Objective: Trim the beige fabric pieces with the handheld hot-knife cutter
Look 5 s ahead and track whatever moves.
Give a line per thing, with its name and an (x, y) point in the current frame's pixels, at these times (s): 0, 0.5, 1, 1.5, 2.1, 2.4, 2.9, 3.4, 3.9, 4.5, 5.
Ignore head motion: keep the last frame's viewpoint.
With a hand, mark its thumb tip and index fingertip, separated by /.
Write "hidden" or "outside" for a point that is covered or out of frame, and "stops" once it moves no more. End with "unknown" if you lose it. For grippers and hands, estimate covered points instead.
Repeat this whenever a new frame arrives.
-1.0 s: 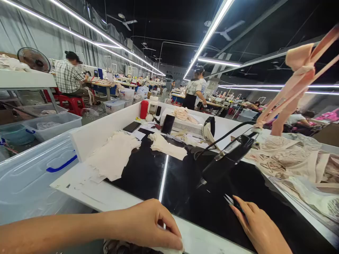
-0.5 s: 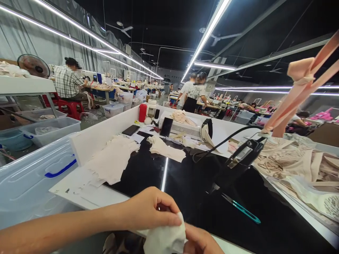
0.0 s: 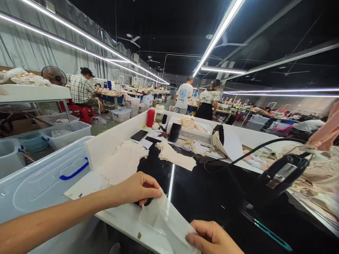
beige fabric piece: (168, 222) (182, 142) (173, 156) stops
beige fabric piece: (123, 162) (123, 162) (123, 162) (123, 162) (123, 162) (123, 162) (123, 162) (123, 162) (123, 167) (143, 178) (154, 204)
left hand: (165, 196)/(159, 200) (173, 137)/(173, 138) (163, 153)/(166, 154) (164, 155)/(166, 157) (170, 156)/(172, 154) (153, 145)/(153, 147) (132, 152)/(127, 156) unknown
right hand: (179, 236)/(193, 250) (198, 147)/(193, 145) (189, 163)/(182, 159) (192, 168)/(182, 161) (178, 169)/(180, 163) (177, 169)/(179, 163) (178, 169)/(180, 163) (178, 169)/(180, 164) (182, 167)/(183, 165) (163, 184)/(161, 171) (163, 190)/(159, 195)

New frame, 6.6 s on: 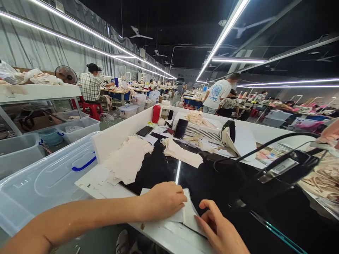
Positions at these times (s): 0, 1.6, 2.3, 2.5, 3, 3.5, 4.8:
black handheld hot-knife cutter: (276, 174) hidden (250, 166) (247, 166) stops
beige fabric piece: (183, 213) (179, 221) (183, 228) (184, 232) (180, 226) (179, 225) (177, 224)
left hand: (183, 205)/(181, 204) (181, 212)/(183, 214) (182, 216)/(190, 221) (187, 215)/(192, 223) (192, 208)/(188, 203) (190, 206)/(188, 204) (190, 206)/(191, 202)

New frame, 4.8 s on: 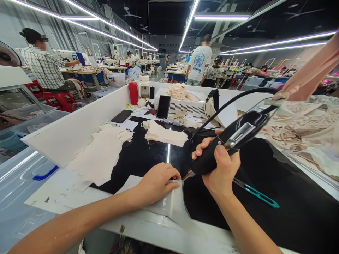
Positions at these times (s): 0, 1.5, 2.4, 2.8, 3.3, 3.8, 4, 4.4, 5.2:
black handheld hot-knife cutter: (231, 141) (225, 141) (226, 141) (226, 142) (224, 142) (222, 142) (218, 144) (227, 141) (249, 158)
beige fabric piece: (167, 204) (171, 218) (170, 218) (171, 218) (170, 218) (171, 219) (171, 219) (166, 213) (149, 175)
left hand: (177, 186)/(178, 181) (179, 198)/(176, 202) (176, 196)/(176, 200) (175, 195)/(177, 200) (176, 194)/(178, 198) (178, 195)/(177, 198) (178, 195)/(178, 198) (175, 189)/(174, 190) (184, 201)/(185, 194)
right hand: (213, 142)/(217, 134) (204, 145)/(211, 137) (206, 143)/(213, 137) (205, 143)/(212, 137) (202, 143)/(211, 139) (201, 144)/(209, 138) (197, 145)/(206, 137) (205, 142)/(213, 139) (222, 161)/(230, 150)

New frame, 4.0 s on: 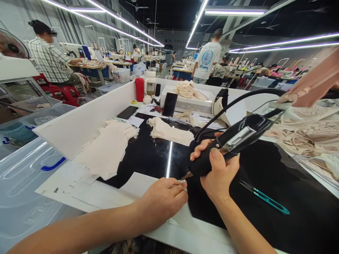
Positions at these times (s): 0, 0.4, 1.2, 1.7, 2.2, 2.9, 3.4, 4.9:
black handheld hot-knife cutter: (230, 145) (242, 142) (266, 162) (265, 162) (267, 160) (257, 156) (264, 161) (244, 150)
beige fabric piece: (174, 216) (169, 210) (154, 172) stops
left hand: (182, 193)/(182, 196) (179, 188)/(178, 189) (188, 200)/(189, 193) (186, 203)/(188, 195) (185, 203)/(186, 195) (186, 203)/(186, 195) (186, 202)/(187, 195) (180, 196)/(182, 192)
right hand: (208, 144)/(217, 137) (218, 142)/(224, 140) (236, 163)/(243, 151) (233, 162)/(241, 151) (235, 160)/(243, 149) (228, 155)/(238, 147) (230, 161)/(240, 151) (216, 150)/(228, 143)

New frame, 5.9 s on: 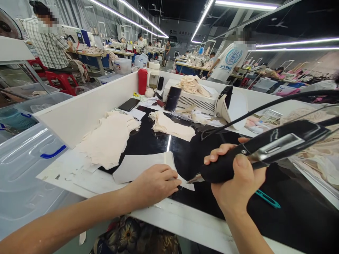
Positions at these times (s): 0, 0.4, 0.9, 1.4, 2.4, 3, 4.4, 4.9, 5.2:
black handheld hot-knife cutter: (260, 151) (250, 152) (256, 153) (266, 156) (262, 140) (253, 144) (236, 147) (235, 151) (230, 154)
beige fabric piece: (154, 163) (153, 163) (153, 163) (153, 163) (168, 168) (160, 181) (157, 181) stops
left hand: (178, 187)/(179, 184) (178, 188)/(179, 185) (177, 188)/(179, 184) (178, 187)/(180, 184) (170, 187)/(172, 186) (180, 185)/(188, 175) (179, 189)/(183, 178) (176, 191)/(189, 176) (176, 187)/(185, 176)
right hand: (229, 149)/(239, 143) (220, 151)/(232, 144) (226, 153)/(235, 144) (232, 155)/(243, 147) (239, 137)/(243, 138) (227, 140)/(232, 144) (214, 146)/(218, 147) (210, 150)/(215, 147) (210, 150)/(215, 147)

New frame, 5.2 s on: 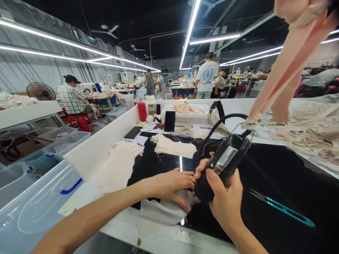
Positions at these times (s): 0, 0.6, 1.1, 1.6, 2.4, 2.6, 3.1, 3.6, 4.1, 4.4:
black handheld hot-knife cutter: (222, 166) (227, 158) (233, 163) (250, 171) (244, 161) (226, 147) (214, 144) (217, 145) (218, 148) (226, 150)
beige fabric piece: (167, 210) (184, 198) (179, 203) (180, 206) stops
left hand: (189, 213)/(196, 198) (177, 207)/(181, 207) (176, 189)/(180, 188) (177, 188)/(182, 188) (177, 191)/(183, 191) (179, 191)/(183, 190) (179, 191)/(184, 193) (179, 191)/(184, 192) (179, 191)/(183, 191) (182, 193)/(186, 192)
right hand: (202, 165)/(209, 161) (205, 161)/(213, 152) (205, 165)/(219, 161) (216, 172)/(231, 164) (213, 161)/(230, 155) (202, 147)/(217, 146) (192, 144)/(207, 143) (195, 145)/(209, 144) (196, 148)/(209, 145) (202, 149)/(218, 146)

